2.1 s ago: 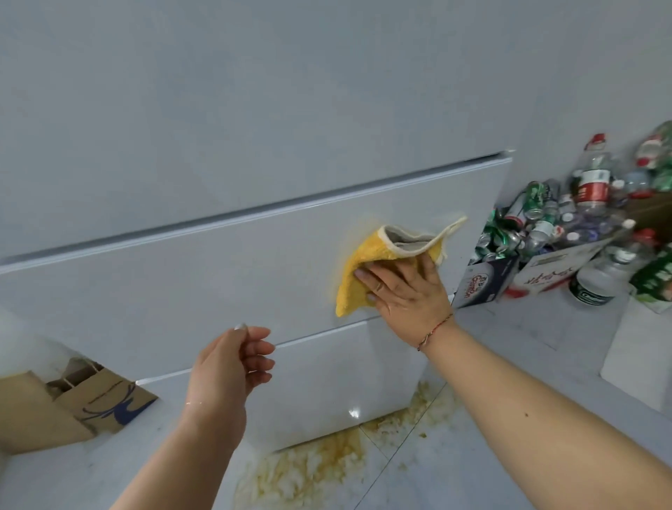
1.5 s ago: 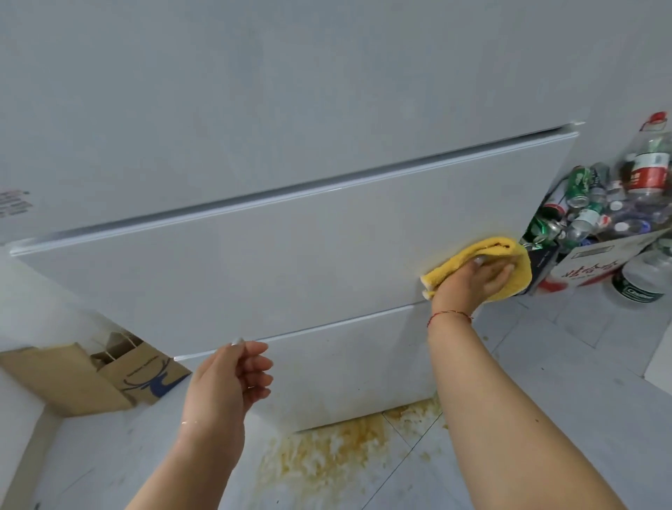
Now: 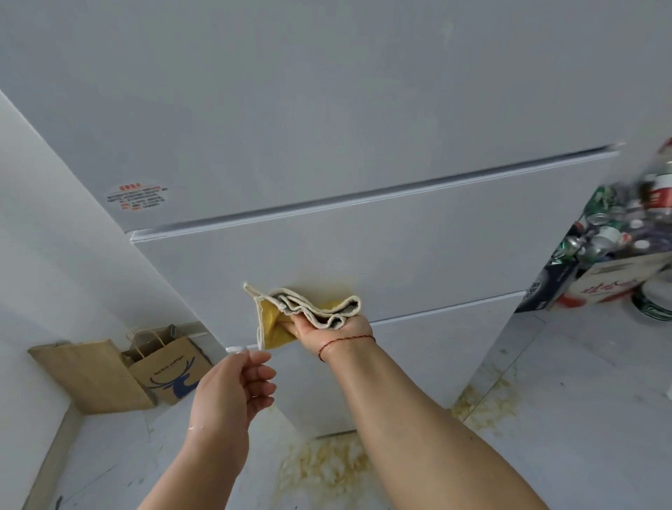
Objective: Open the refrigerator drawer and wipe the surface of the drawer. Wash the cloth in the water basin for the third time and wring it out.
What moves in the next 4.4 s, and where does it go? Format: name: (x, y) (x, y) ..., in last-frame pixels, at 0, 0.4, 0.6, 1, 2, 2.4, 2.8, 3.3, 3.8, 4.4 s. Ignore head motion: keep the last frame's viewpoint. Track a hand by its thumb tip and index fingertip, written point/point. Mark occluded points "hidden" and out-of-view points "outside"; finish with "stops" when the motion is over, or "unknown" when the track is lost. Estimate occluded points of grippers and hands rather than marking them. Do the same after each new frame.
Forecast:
yellow cleaning cloth: (298, 313) (388, 292) (436, 281) (538, 257) (511, 209) (264, 447) hidden hidden hidden outside
left hand: (248, 353)/(271, 359) (376, 308)/(399, 317) (404, 298)/(428, 307) (415, 289)/(439, 296) (367, 246)/(374, 253) (276, 420)/(286, 426) unknown

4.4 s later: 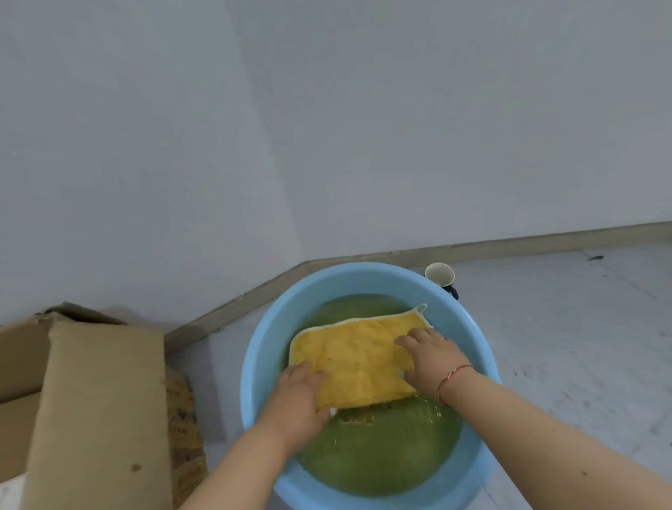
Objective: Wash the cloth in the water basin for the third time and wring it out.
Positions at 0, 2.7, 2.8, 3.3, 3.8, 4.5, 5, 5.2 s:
yellow cleaning cloth: (357, 360) (346, 371) (346, 375) (355, 384) (354, 361) (337, 380) (360, 361) (364, 344)
left hand: (334, 404)/(327, 364) (325, 329)/(349, 340) (314, 340)/(325, 345) (377, 413)/(375, 374) (320, 325)/(342, 317) (319, 331)/(339, 308) (356, 316)/(362, 337) (365, 292)/(369, 304)
right hand: (398, 367)/(392, 333) (366, 332)/(376, 362) (368, 348)/(381, 362) (363, 382)/(348, 376) (354, 357)/(331, 352) (335, 394)/(325, 409) (379, 373)/(376, 351) (348, 364)/(356, 350)

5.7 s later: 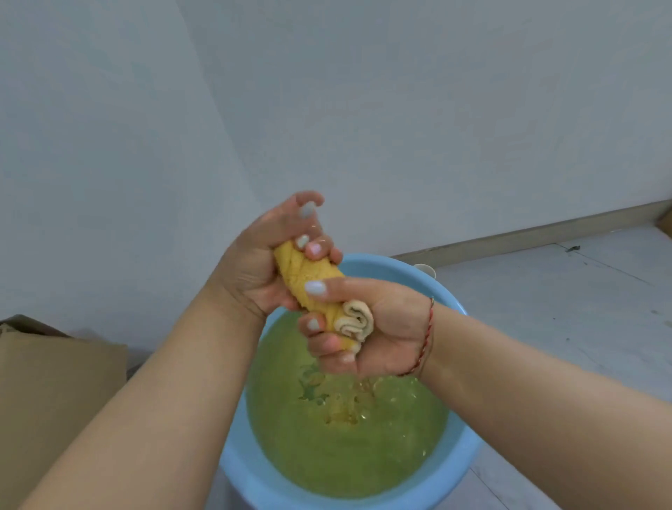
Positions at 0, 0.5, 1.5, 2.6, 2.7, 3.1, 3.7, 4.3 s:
yellow cleaning cloth: (318, 292) (347, 343) (323, 316) (317, 316) (318, 312) (323, 300) (324, 306) (368, 119)
left hand: (330, 223)/(329, 206) (329, 304)/(329, 308) (338, 257)/(323, 271) (309, 295)/(305, 297) (295, 288)/(297, 283) (321, 297)/(302, 295) (296, 279)/(327, 282) (354, 94)/(362, 98)
right hand: (296, 306)/(299, 316) (347, 356)/(347, 335) (301, 340)/(308, 334) (317, 330)/(327, 319) (328, 309)/(328, 316) (339, 268)/(333, 285) (323, 268)/(326, 254) (331, 84)/(369, 110)

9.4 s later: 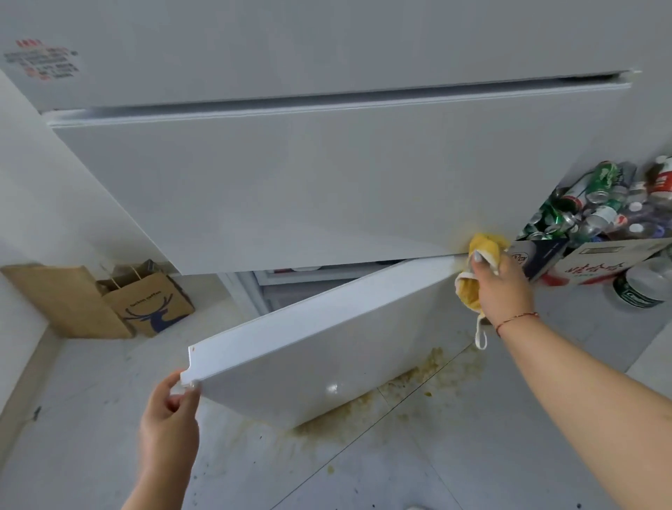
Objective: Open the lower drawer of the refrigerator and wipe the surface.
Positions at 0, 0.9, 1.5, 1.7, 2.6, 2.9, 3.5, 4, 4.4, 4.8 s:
yellow cleaning cloth: (479, 273) (243, 334) (326, 298) (362, 292) (452, 312) (459, 295) (439, 287) (332, 285) (352, 290) (236, 284)
white lower refrigerator door: (341, 347) (365, 338) (321, 354) (333, 345) (339, 313) (342, 317) stops
left hand: (193, 379)/(187, 366) (192, 381)/(192, 372) (182, 352)/(180, 341) (187, 345)/(183, 336) (206, 297)/(211, 312) (272, 306)/(280, 320) (294, 311)/(295, 326) (271, 303)/(273, 300) (235, 307)/(236, 302) (191, 320)/(198, 321)
right hand: (476, 253)/(476, 257) (176, 367)/(196, 326) (289, 335)/(293, 289) (337, 319)/(335, 292) (480, 311)/(467, 295) (487, 296)/(478, 285) (417, 282)/(445, 264) (306, 293)/(305, 276) (317, 291)/(338, 271) (220, 299)/(203, 278)

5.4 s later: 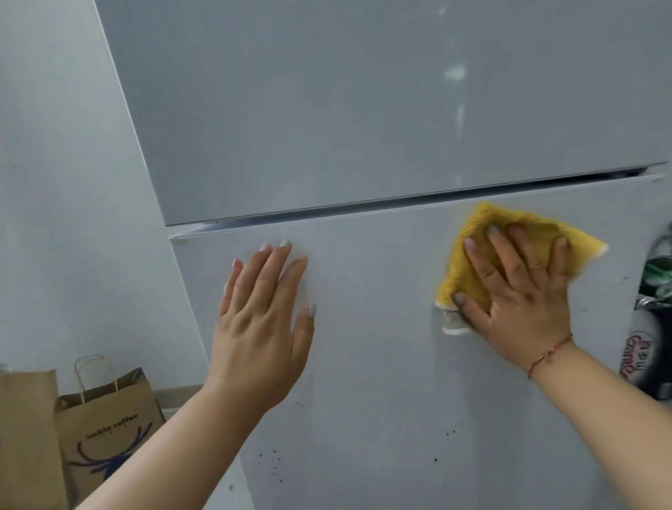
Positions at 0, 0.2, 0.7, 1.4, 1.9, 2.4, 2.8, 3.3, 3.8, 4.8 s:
yellow cleaning cloth: (514, 263) (545, 269) (604, 244) (592, 257) (465, 322) (596, 338) (457, 296) (405, 352) (261, 388) (284, 432)
left hand: (306, 302)/(296, 260) (378, 296)/(382, 248) (414, 285)/(419, 239) (418, 282)/(417, 239) (426, 289)/(419, 249) (407, 338)/(402, 317) (344, 370)/(340, 357) (259, 350)/(257, 307) (225, 343)/(235, 287) (263, 346)/(252, 296)
right hand: (455, 284)/(469, 232) (490, 270)/(535, 230) (545, 252)/(588, 207) (535, 262)/(592, 218) (415, 328)/(454, 283) (557, 331)/(608, 306) (403, 303)/(444, 260) (371, 370)/(364, 327) (247, 418)/(216, 376) (288, 457)/(254, 434)

